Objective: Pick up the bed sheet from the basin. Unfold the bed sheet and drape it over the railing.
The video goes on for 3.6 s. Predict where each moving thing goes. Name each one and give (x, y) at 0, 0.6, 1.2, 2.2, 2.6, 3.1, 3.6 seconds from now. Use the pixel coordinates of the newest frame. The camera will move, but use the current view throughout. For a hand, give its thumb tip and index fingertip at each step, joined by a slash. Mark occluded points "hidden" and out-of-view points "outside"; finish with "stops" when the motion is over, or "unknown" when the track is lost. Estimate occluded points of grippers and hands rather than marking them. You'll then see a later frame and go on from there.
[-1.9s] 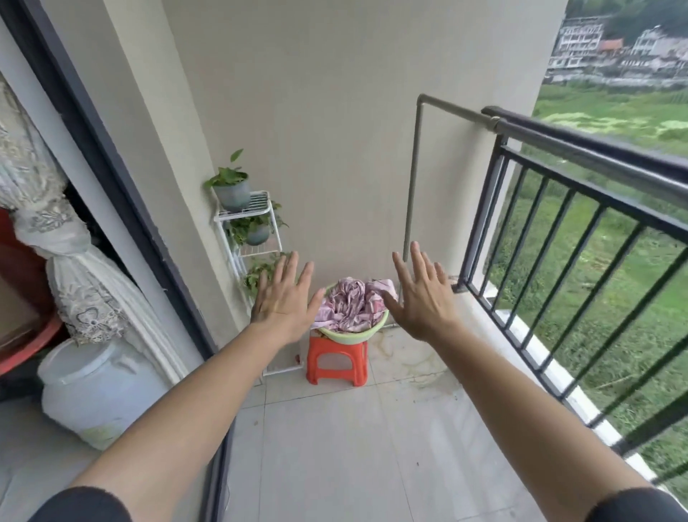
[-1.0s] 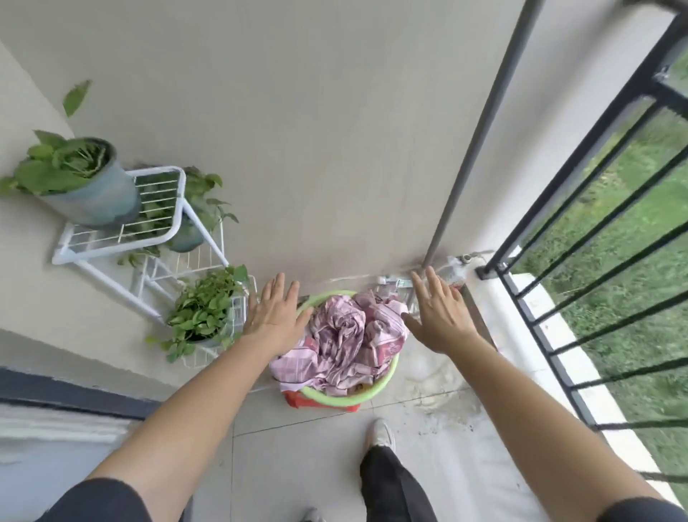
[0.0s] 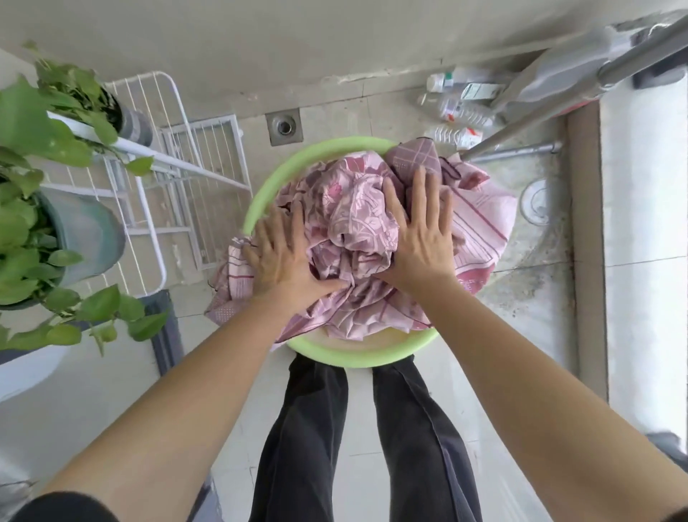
pink floral bed sheet: (357, 239) (321, 238) (307, 252) hidden hidden hidden hidden
left hand: (349, 285)/(290, 204) (257, 248)/(244, 204) (157, 232)/(140, 105) unknown
right hand: (367, 267)/(395, 180) (374, 268)/(377, 204) (446, 264)/(451, 238) unknown

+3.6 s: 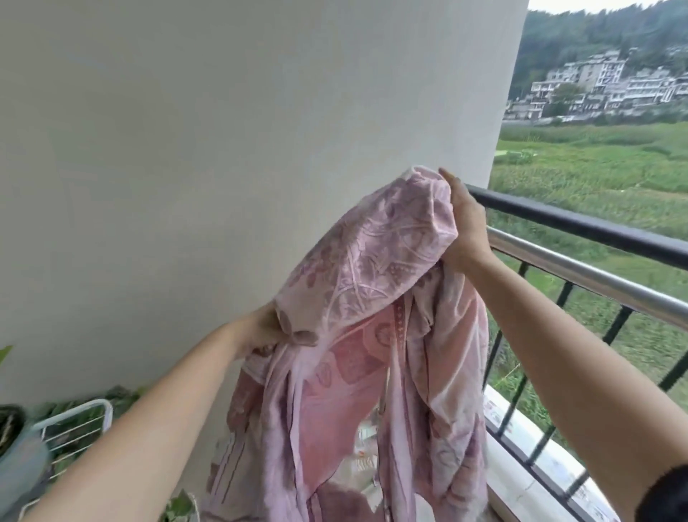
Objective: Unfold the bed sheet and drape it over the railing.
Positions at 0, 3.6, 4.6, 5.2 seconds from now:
pink floral bed sheet: (360, 334) (401, 165) (466, 341) (521, 393)
left hand: (326, 345)/(313, 327) (341, 136)/(339, 139) (420, 321)/(403, 280) (494, 335)/(497, 288)
right hand: (419, 206)/(438, 168) (471, 92)/(470, 91) (578, 262)/(586, 259) (616, 273)/(619, 296)

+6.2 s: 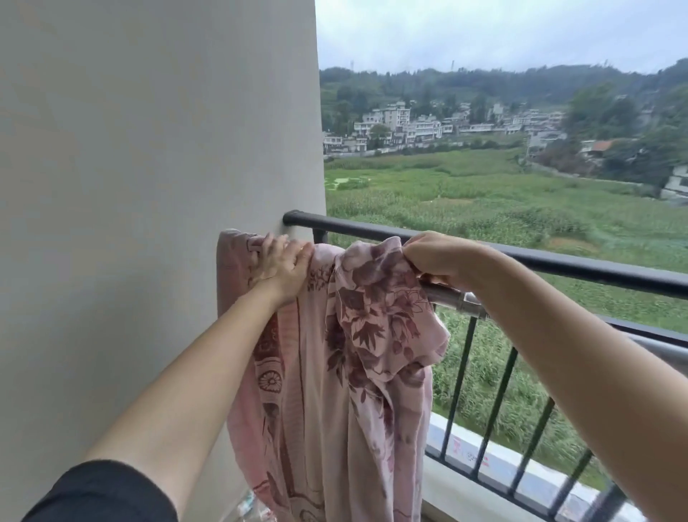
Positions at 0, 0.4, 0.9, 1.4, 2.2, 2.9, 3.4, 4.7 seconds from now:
pink floral bed sheet: (333, 366) (314, 361) (311, 373) (318, 376) (338, 395) (361, 412) (440, 466) (571, 517)
left hand: (310, 245)/(306, 247) (292, 239)/(287, 253) (293, 239)/(294, 246) (339, 263)/(350, 256) (338, 258)/(347, 258) (334, 252)/(334, 256) (392, 248)/(387, 249) (636, 307)/(616, 312)
right hand: (399, 260)/(395, 277) (370, 237)/(383, 256) (395, 312)/(374, 314) (420, 328)/(408, 332) (464, 277)/(444, 297) (547, 297)/(521, 309) outside outside

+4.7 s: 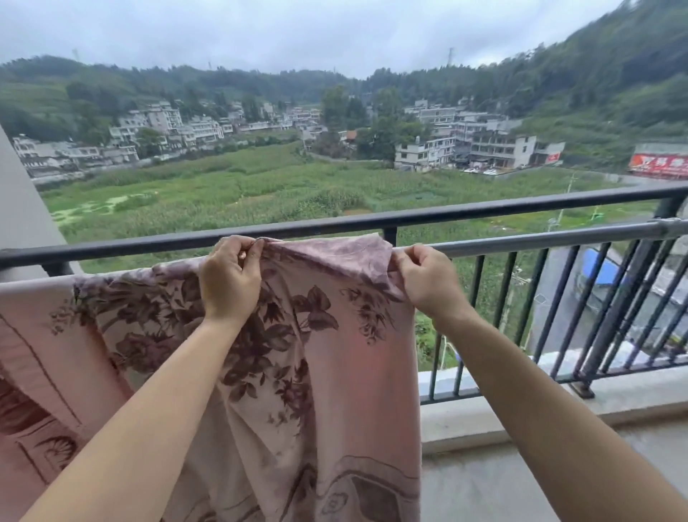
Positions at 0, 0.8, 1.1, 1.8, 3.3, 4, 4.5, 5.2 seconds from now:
pink floral bed sheet: (253, 382) (193, 373) (173, 386) (249, 339) (428, 334) (468, 388) (380, 342) (247, 331)
left hand: (258, 242)/(255, 249) (159, 249)/(148, 251) (318, 269)/(284, 281) (212, 166)/(228, 182) (436, 301)/(407, 285) (360, 246)/(347, 241) (236, 233)/(237, 151) (48, 211)/outside
right hand: (399, 249)/(390, 263) (289, 230)/(282, 227) (343, 244)/(333, 240) (265, 245)/(263, 246) (427, 242)/(428, 246) (451, 184)/(435, 193) (355, 175)/(347, 140) (224, 183)/(198, 147)

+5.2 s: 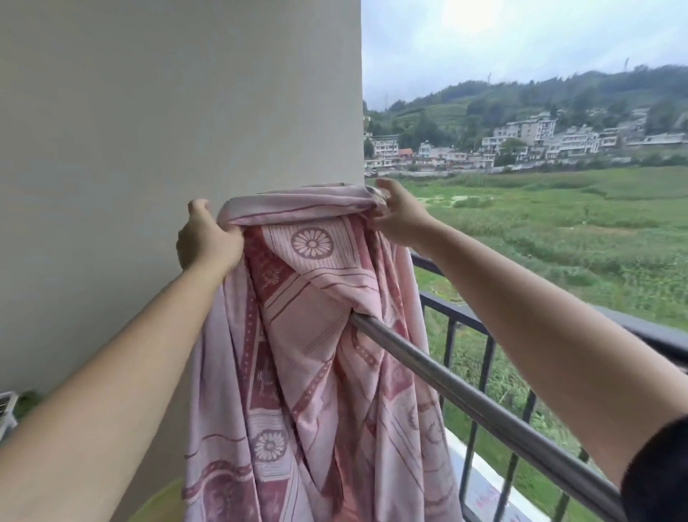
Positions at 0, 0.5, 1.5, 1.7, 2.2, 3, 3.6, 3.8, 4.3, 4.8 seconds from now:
pink floral bed sheet: (317, 361) (315, 382) (312, 389) (299, 391) (298, 382) (282, 415) (272, 409) (271, 388) (232, 375) (207, 389)
left hand: (234, 218)/(210, 204) (336, 329)/(331, 335) (294, 223)/(304, 230) (314, 226)/(326, 249) (336, 267)/(337, 283) (331, 265)/(334, 276) (282, 500)/(286, 499) (240, 428)/(243, 435) (210, 363)/(210, 371) (203, 346)/(207, 351)
right hand: (373, 222)/(374, 184) (372, 298)/(373, 301) (323, 267)/(356, 264) (348, 278)/(363, 294) (398, 299)/(419, 310) (340, 405)/(315, 433) (295, 482)/(308, 468) (315, 504)/(333, 480) (214, 480)/(222, 474) (225, 420)/(256, 420)

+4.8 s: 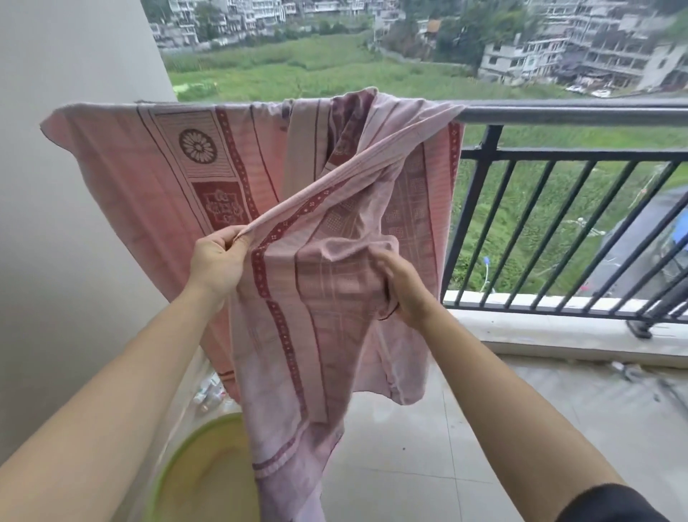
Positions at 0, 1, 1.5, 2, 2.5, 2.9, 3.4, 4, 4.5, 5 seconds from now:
pink floral bed sheet: (296, 258) (318, 248) (313, 223) (363, 185) (441, 158) (473, 164) (559, 214) (653, 255) outside outside
left hand: (251, 229)/(261, 231) (400, 168)/(396, 186) (359, 84)/(340, 79) outside outside outside outside outside outside outside
right hand: (363, 247)/(356, 251) (440, 197)/(429, 201) (408, 98)/(412, 81) (425, 13)/(428, 18) (428, 64)/(454, 95) outside (687, 79)/(680, 88) outside outside outside

